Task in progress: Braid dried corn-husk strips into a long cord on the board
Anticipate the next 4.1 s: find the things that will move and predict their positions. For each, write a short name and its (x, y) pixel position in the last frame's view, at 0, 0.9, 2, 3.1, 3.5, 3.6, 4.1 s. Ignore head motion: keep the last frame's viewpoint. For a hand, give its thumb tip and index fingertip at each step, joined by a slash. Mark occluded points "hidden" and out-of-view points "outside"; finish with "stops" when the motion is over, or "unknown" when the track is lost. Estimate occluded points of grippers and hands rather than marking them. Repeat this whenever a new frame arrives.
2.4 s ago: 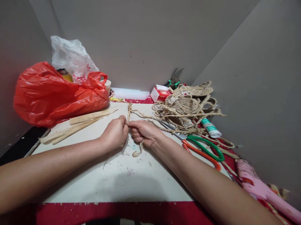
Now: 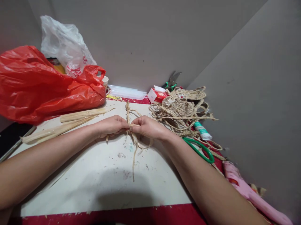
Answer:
left hand: (130, 127)/(124, 131) (129, 127)/(121, 129) (129, 129)/(127, 134) (120, 119)/(121, 119) (128, 128)/(126, 133) stops
right hand: (129, 131)/(136, 133) (129, 134)/(132, 141) (126, 125)/(135, 135) (126, 128)/(129, 131) (126, 129)/(128, 133) (126, 129)/(129, 133) (125, 130)/(127, 137)

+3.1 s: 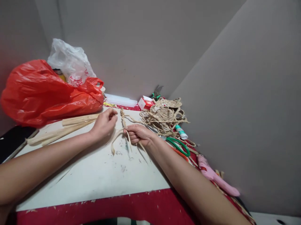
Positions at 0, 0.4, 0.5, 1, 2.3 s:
left hand: (119, 122)/(120, 121) (126, 129)/(124, 133) (125, 130)/(124, 134) (126, 129)/(122, 134) (126, 129)/(124, 131)
right hand: (124, 130)/(126, 132) (124, 130)/(126, 133) (125, 130)/(127, 134) (123, 131)/(125, 137) (120, 142)/(121, 145)

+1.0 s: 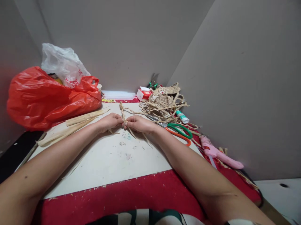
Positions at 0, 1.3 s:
right hand: (123, 124)/(125, 129) (122, 134)/(123, 137)

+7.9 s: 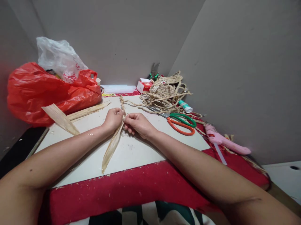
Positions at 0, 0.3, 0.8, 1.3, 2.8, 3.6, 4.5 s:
braided corn-husk cord: (123, 109) (124, 110) (123, 109) (122, 109) (120, 117) (122, 110) (122, 110)
corn-husk strip: (112, 145) (111, 144) (117, 137) (139, 115) hidden hidden hidden
corn-husk strip: hidden hidden hidden hidden (133, 124) (131, 141) (120, 147)
right hand: (123, 120)/(126, 124) (123, 122)/(127, 124) (129, 115)/(132, 118) (166, 86)/(168, 94) (117, 97)/(113, 105) (126, 120)/(125, 120) (124, 123)/(126, 128)

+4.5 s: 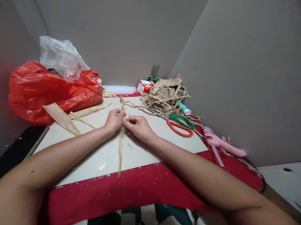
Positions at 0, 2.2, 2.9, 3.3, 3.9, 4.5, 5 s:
braided corn-husk cord: (124, 111) (120, 118) (124, 110) (124, 109) (125, 109) (124, 108) (123, 108)
right hand: (125, 124)/(127, 129) (110, 96)/(109, 103) (130, 113)/(130, 115) (131, 115)/(130, 116) (130, 108)/(130, 105) (124, 117)/(129, 117) (123, 114)/(128, 115)

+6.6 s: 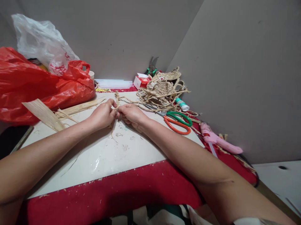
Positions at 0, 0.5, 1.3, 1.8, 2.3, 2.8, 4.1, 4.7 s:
left hand: (118, 114)/(117, 108) (114, 113)/(113, 116) (115, 120)/(115, 117) (116, 123)/(117, 121) (119, 110)/(117, 107) (118, 114)/(120, 116) (120, 114)/(117, 117) (119, 111)/(117, 114)
right hand: (118, 111)/(119, 115) (118, 112)/(119, 116) (119, 112)/(126, 112) (116, 114)/(119, 116) (118, 111)/(126, 111) (119, 112)/(124, 114) (124, 113)/(124, 117) (123, 106)/(123, 102)

